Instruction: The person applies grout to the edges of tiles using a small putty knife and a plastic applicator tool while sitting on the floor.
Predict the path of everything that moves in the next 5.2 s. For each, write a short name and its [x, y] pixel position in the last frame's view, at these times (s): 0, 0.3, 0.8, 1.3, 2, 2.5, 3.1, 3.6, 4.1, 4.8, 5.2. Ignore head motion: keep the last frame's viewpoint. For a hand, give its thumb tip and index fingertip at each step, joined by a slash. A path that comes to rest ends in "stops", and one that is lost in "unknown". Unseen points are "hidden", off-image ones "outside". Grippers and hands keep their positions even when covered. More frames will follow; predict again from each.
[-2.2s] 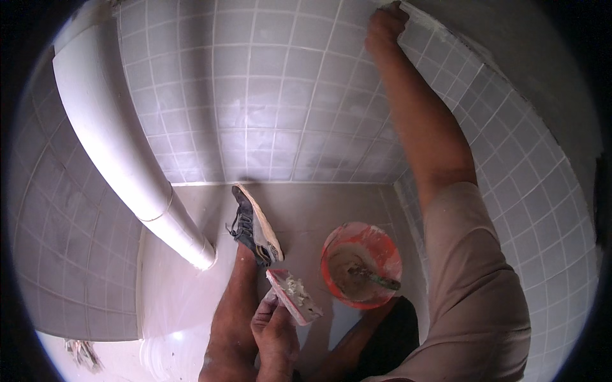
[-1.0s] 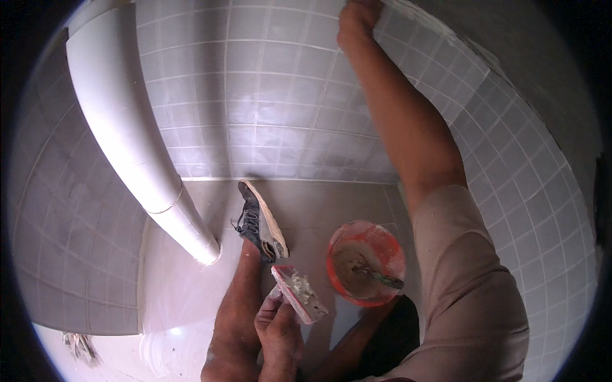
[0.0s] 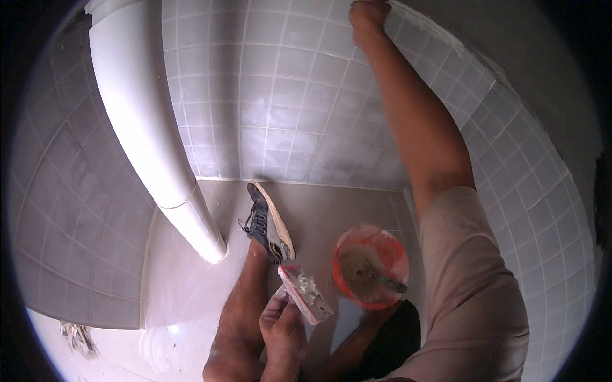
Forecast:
pink-edged plastic grout float: [305, 294] [313, 291] [297, 297] [285, 302] [318, 282] [303, 284] [308, 286] [317, 282] [315, 283] [320, 281] [316, 285]
left hand: [297, 297]/[297, 285] [303, 296]/[304, 281] [290, 303]/[289, 287] [279, 307]/[279, 287] [310, 291]/[306, 269] [300, 292]/[293, 274] [303, 296]/[299, 279] [311, 292]/[307, 273] [307, 293]/[305, 275] [313, 290]/[312, 275] [308, 294]/[305, 276]
right hand: [363, 2]/outside [399, 14]/[392, 6] [358, 10]/[380, 9] [307, 62]/[299, 44] [354, 264]/[330, 261] [363, 124]/[356, 108] [339, 8]/outside outside [347, 3]/outside outside outside

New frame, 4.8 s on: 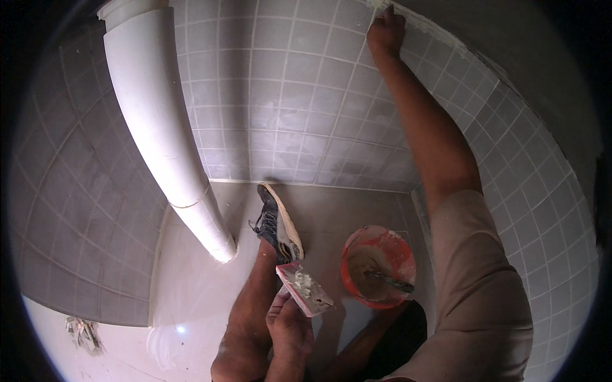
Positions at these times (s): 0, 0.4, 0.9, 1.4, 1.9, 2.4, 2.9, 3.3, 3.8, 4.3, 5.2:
pink-edged plastic grout float: [304, 288] [300, 292] [306, 290] [299, 292] [295, 297] [300, 294] [310, 289] [312, 288] [315, 288] [302, 286] [307, 290]
right hand: [375, 20]/[383, 6] [343, 12]/outside [359, 9]/outside [328, 18]/[343, 4] [294, 12]/outside [339, 11]/[357, 1] [369, 18]/[384, 14] [338, 247]/[321, 240] [333, 285]/[325, 276] [378, 64]/[378, 60] [348, 21]/[363, 0]

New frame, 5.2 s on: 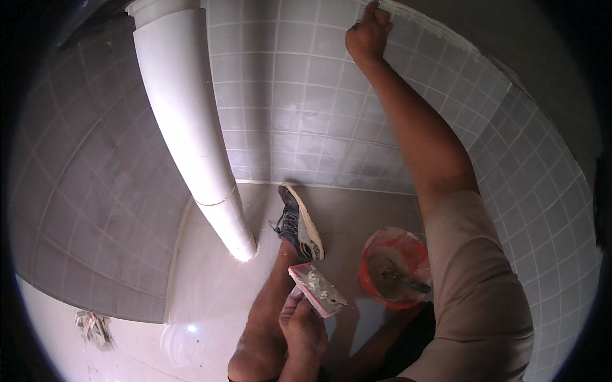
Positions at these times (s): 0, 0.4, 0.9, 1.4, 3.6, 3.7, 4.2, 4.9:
right hand: [364, 23]/[378, 3] [355, 20]/outside [352, 4]/outside [359, 12]/outside [412, 26]/[417, 17] [414, 25]/[418, 17] [410, 13]/[419, 4] [458, 47]/[469, 38]

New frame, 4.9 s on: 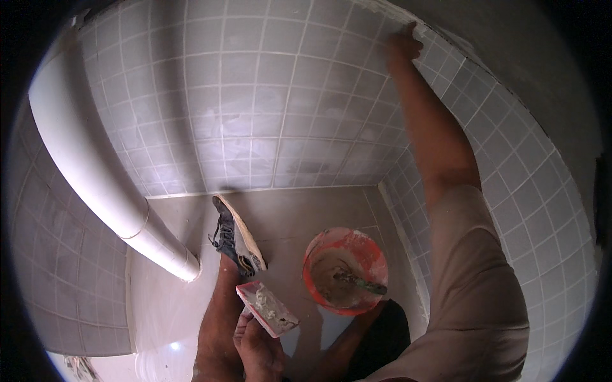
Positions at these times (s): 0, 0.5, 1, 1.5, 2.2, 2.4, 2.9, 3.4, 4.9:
pink-edged plastic grout float: [267, 308] [271, 304] [275, 305] [272, 314] [267, 376] outside outside outside outside
left hand: [259, 311]/[262, 295] [262, 312]/[262, 297] [267, 312]/[267, 287] [259, 317]/[263, 294] [251, 381]/[249, 360] outside/[247, 364] outside outside outside
right hand: [395, 39]/[407, 29] outside [283, 162]/[266, 141] [292, 319]/[274, 300] outside outside/[291, 381] outside [544, 166]/[531, 157] [242, 227]/[245, 223]

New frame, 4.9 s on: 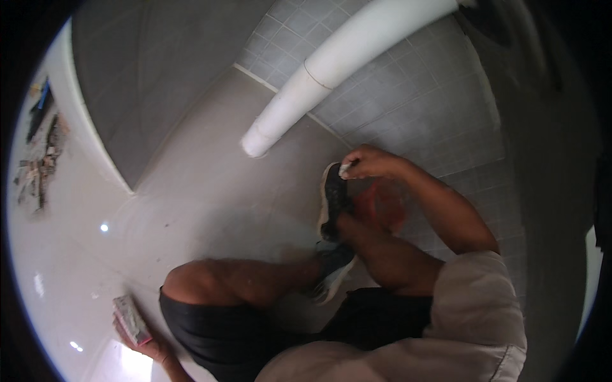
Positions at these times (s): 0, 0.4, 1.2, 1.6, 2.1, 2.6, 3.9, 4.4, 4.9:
pink-edged plastic grout float: [132, 321] [128, 317] [89, 281] [95, 274] [95, 273] [94, 278] stops
left hand: [135, 324]/[116, 318] [132, 316]/[114, 315] [116, 292]/[105, 296] stops
right hand: [346, 175]/[345, 172] [369, 119]/[370, 116] [483, 64]/[482, 60] [475, 48]/[479, 58] [470, 50]/[484, 55] [467, 35]/[484, 42] [462, 30]/[479, 36] [476, 36]/[486, 43] [473, 47]/[488, 59]

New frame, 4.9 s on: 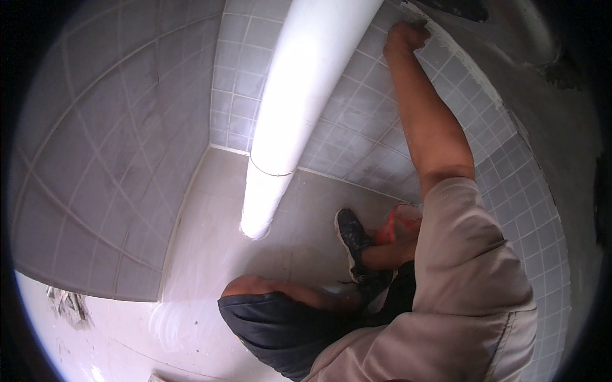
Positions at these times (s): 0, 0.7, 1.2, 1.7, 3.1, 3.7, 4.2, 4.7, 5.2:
pink-edged plastic grout float: [156, 378] [157, 377] [155, 381] [156, 375] [159, 366] [156, 381] outside [156, 376] outside
right hand: [399, 24]/[420, 25] [398, 30]/[408, 23] [397, 40]/[407, 32] [413, 34]/[428, 40] [407, 23]/[419, 24] [395, 34]/[412, 31] [372, 15]/[388, 14] [369, 22]/[392, 8] [383, 134]/[376, 122]

